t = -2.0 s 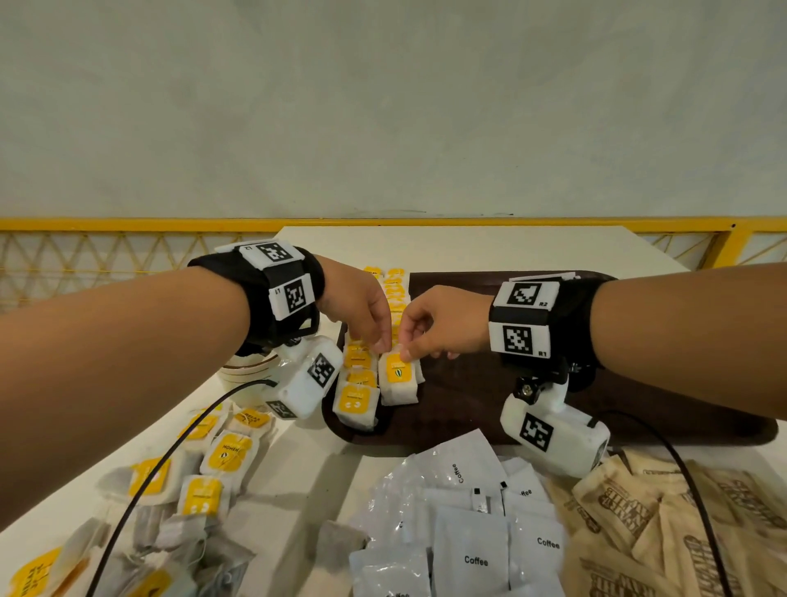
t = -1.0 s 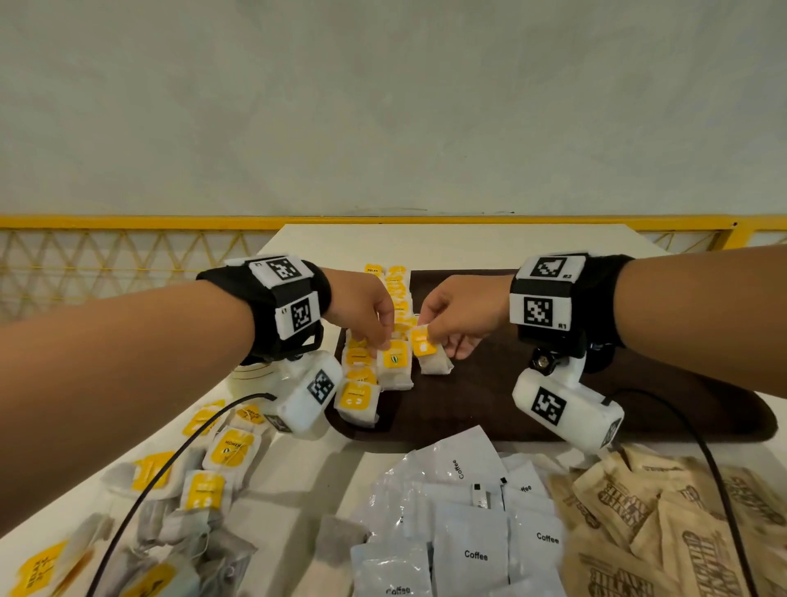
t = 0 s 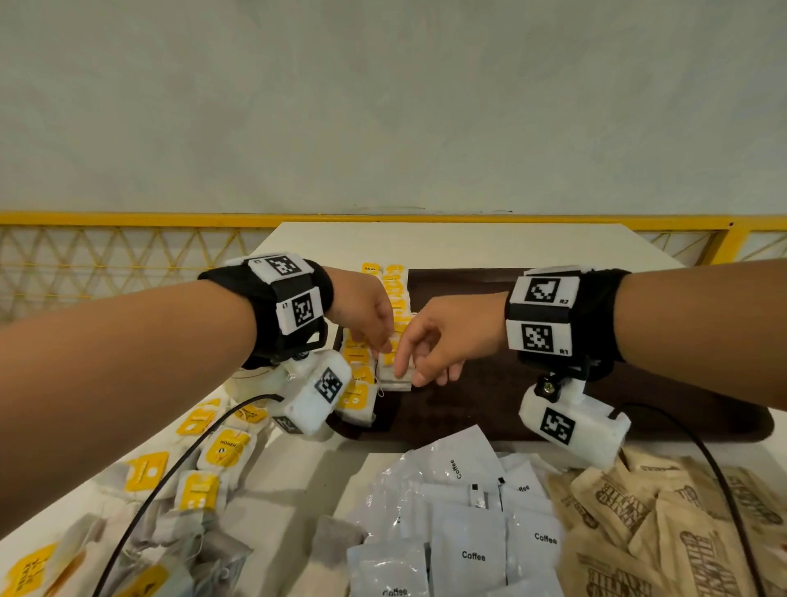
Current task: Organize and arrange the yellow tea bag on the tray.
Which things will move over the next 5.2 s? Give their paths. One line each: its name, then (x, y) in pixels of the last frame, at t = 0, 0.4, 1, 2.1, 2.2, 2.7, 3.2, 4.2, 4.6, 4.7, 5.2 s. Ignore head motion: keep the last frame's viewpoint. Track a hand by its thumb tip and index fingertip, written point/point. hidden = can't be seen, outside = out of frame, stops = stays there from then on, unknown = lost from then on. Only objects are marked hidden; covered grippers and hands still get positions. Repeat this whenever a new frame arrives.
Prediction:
left hand: (393, 350)/(388, 347) (391, 339)/(388, 337) (391, 332)/(387, 335) (396, 314)/(385, 331) (403, 314)/(387, 334) (394, 340)/(389, 339) (392, 344)/(386, 334) (392, 344)/(384, 338) (384, 333)/(376, 326) (378, 325)/(370, 320) (375, 322)/(368, 319)
right hand: (408, 379)/(395, 373) (412, 359)/(394, 357) (437, 345)/(431, 346) (409, 333)/(402, 338) (413, 330)/(408, 336) (414, 328)/(404, 323) (418, 351)/(418, 344) (415, 353)/(417, 338) (416, 344)/(408, 340) (420, 338)/(412, 332) (420, 379)/(404, 385)

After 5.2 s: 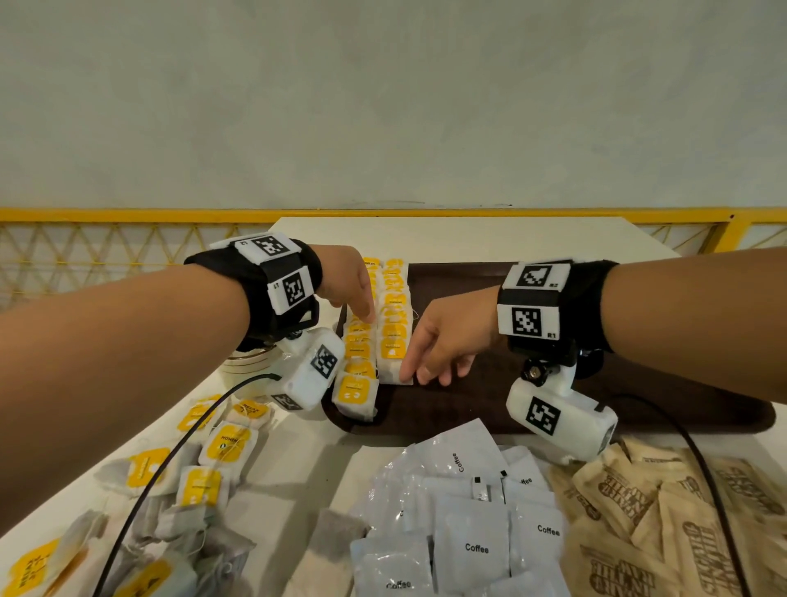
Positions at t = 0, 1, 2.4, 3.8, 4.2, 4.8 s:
left hand: (375, 316)/(367, 314) (385, 291)/(378, 289) (389, 282)/(379, 285) (392, 298)/(374, 301) (394, 308)/(386, 299) outside/(154, 486)
right hand: (421, 374)/(404, 379) (403, 297)/(390, 295) (399, 309)/(406, 298) (414, 315)/(415, 314) (401, 352)/(392, 355) outside

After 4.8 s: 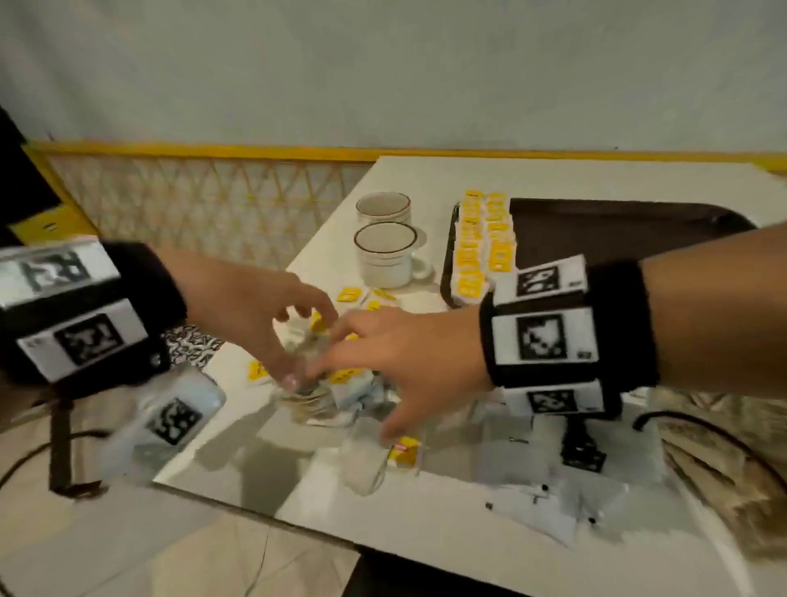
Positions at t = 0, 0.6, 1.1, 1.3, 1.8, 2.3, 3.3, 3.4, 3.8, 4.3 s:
tea bag with red logo tag: hidden hidden (399, 300) (396, 296) (393, 297) (383, 275) (476, 272) (484, 271) (515, 270) (515, 270)
yellow-tagged tea bag: hidden (388, 331) (436, 292) (438, 288) (438, 307) (453, 296) (518, 291) (511, 297) stops
bunch of tea bags: hidden hidden hidden hidden (427, 345) (439, 402) stops
yellow-tagged tea bag: hidden (316, 353) (329, 339) (346, 351) (356, 399) stops
left hand: (295, 399)/(332, 329) (305, 346)/(308, 348) (332, 315)/(335, 318) (334, 324)/(354, 331) (389, 299)/(390, 310) (369, 270)/(373, 270) (502, 274)/(518, 265) (503, 274)/(517, 268) (490, 263)/(500, 255) (477, 232)/(479, 229)
right hand: (369, 437)/(294, 365) (380, 347)/(364, 317) (404, 319)/(413, 313) (399, 318)/(409, 313) (430, 312)/(422, 300) (461, 289)/(446, 274) (526, 288)/(514, 276) (521, 289)/(511, 278) (532, 292)/(533, 275) (533, 281)/(529, 276)

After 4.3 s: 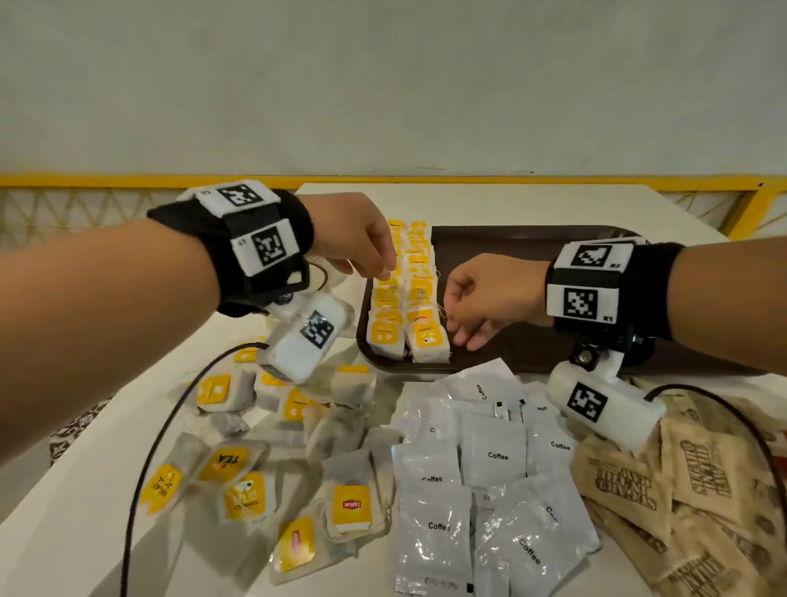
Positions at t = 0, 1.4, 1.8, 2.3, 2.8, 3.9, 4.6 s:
left hand: (390, 272)/(393, 268) (384, 309)/(399, 302) (384, 316)/(398, 312) (407, 305)/(394, 307) (416, 292)/(400, 293) (417, 301)/(400, 297) (355, 305)/(372, 299)
right hand: (453, 320)/(448, 316) (441, 345)/(413, 349) (442, 343)/(405, 359) (460, 340)/(435, 345) (452, 326)/(427, 327) (457, 324)/(443, 328) (389, 362)/(381, 347)

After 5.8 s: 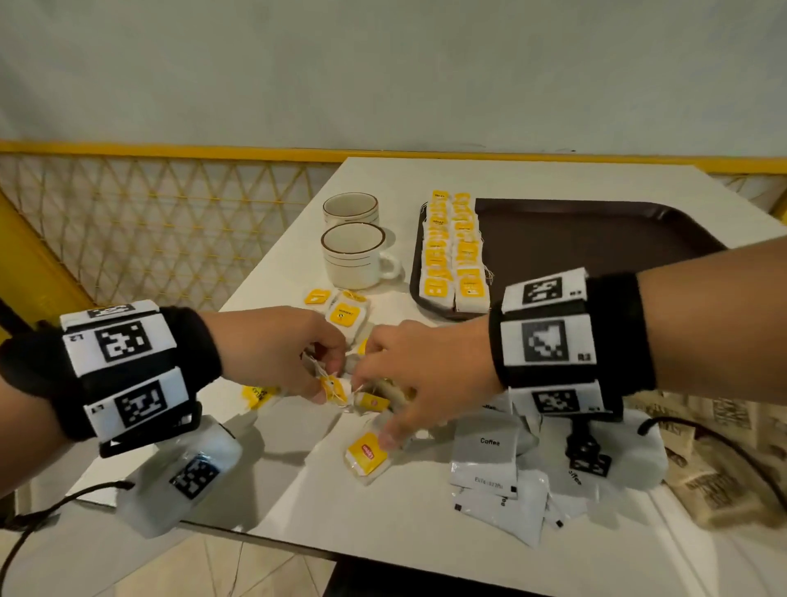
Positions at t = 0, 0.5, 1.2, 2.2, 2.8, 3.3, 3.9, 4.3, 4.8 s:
tea bag with red logo tag: (369, 453) (374, 372) (610, 150) (652, 124) (669, 105) (745, 68) (720, 87) (679, 115) (691, 97)
bunch of tea bags: (379, 396) (390, 347) (602, 196) (654, 167) (714, 127) (783, 94) (760, 110) (737, 131) (759, 113)
yellow-tagged tea bag: (333, 389) (335, 376) (576, 117) (574, 100) (613, 122) (675, 109) (651, 136) (624, 175) (625, 167)
yellow-tagged tea bag: hidden hidden (566, 153) (557, 135) (581, 146) (569, 160) (520, 178) (538, 159) (577, 139)
left hand: (335, 398)/(333, 377) (342, 387)/(333, 367) (587, 125)/(586, 126) (579, 115)/(573, 111) (603, 140)/(600, 136) (577, 136)/(588, 143) (524, 154)/(555, 166) (534, 156)/(536, 152) (584, 136)/(622, 91)
right hand: (373, 437)/(351, 387) (380, 364)/(353, 331) (588, 155)/(576, 150) (613, 128)/(625, 136) (634, 127)/(637, 125) (697, 93)/(709, 101) (684, 107)/(666, 115) (658, 143)/(639, 134) (662, 125)/(630, 102)

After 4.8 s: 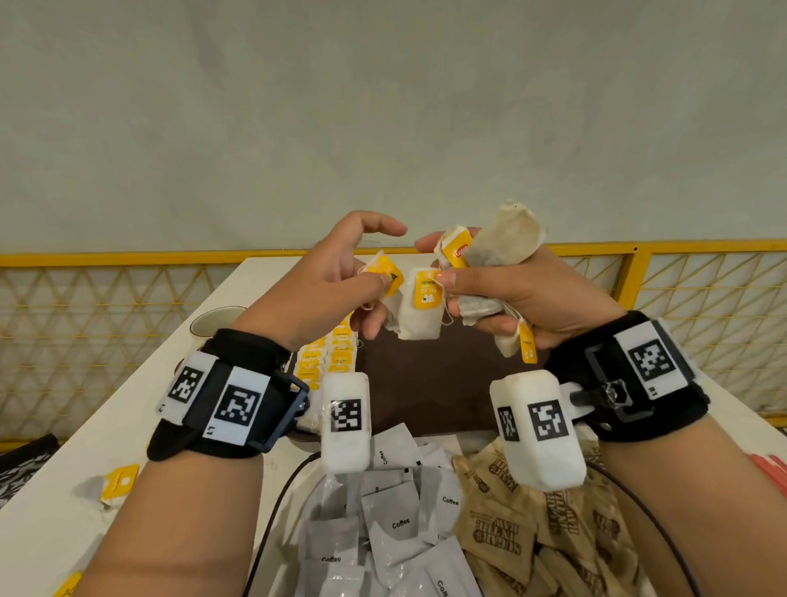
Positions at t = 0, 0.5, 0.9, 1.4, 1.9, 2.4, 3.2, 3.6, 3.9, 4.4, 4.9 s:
tea bag with red logo tag: (456, 247) (438, 263) (452, 247) (433, 272) (403, 273) (430, 306) (412, 290) (416, 304) (419, 313) (383, 281) (392, 288)
bunch of tea bags: (498, 265) (476, 282) (482, 272) (463, 291) (461, 295) (478, 285) (467, 280) (466, 281) (444, 347) (473, 319) (476, 296)
yellow-tagged tea bag: (422, 302) (417, 321) (416, 297) (396, 278) (367, 261) (390, 292) hidden hidden hidden hidden hidden
yellow-tagged tea bag: (382, 278) (398, 339) (397, 308) hidden hidden hidden hidden hidden hidden hidden hidden
left hand: (388, 276)/(407, 242) (401, 318)/(443, 216) (404, 275)/(422, 223) (413, 262)/(416, 283) (376, 260)/(381, 268) (399, 285)/(409, 289) (404, 284)/(407, 270) (411, 281)/(431, 292) (451, 259)/(405, 318) (374, 273)/(374, 294) (390, 282)/(411, 247)
right hand: (436, 272)/(417, 249) (420, 287)/(408, 274) (422, 267)/(428, 265) (411, 291)/(417, 287) (419, 297)/(417, 295) (434, 288)/(439, 285) (423, 275)/(433, 275) (427, 277)/(433, 272) (409, 320)/(414, 320) (430, 306)/(432, 300) (438, 279)/(449, 277)

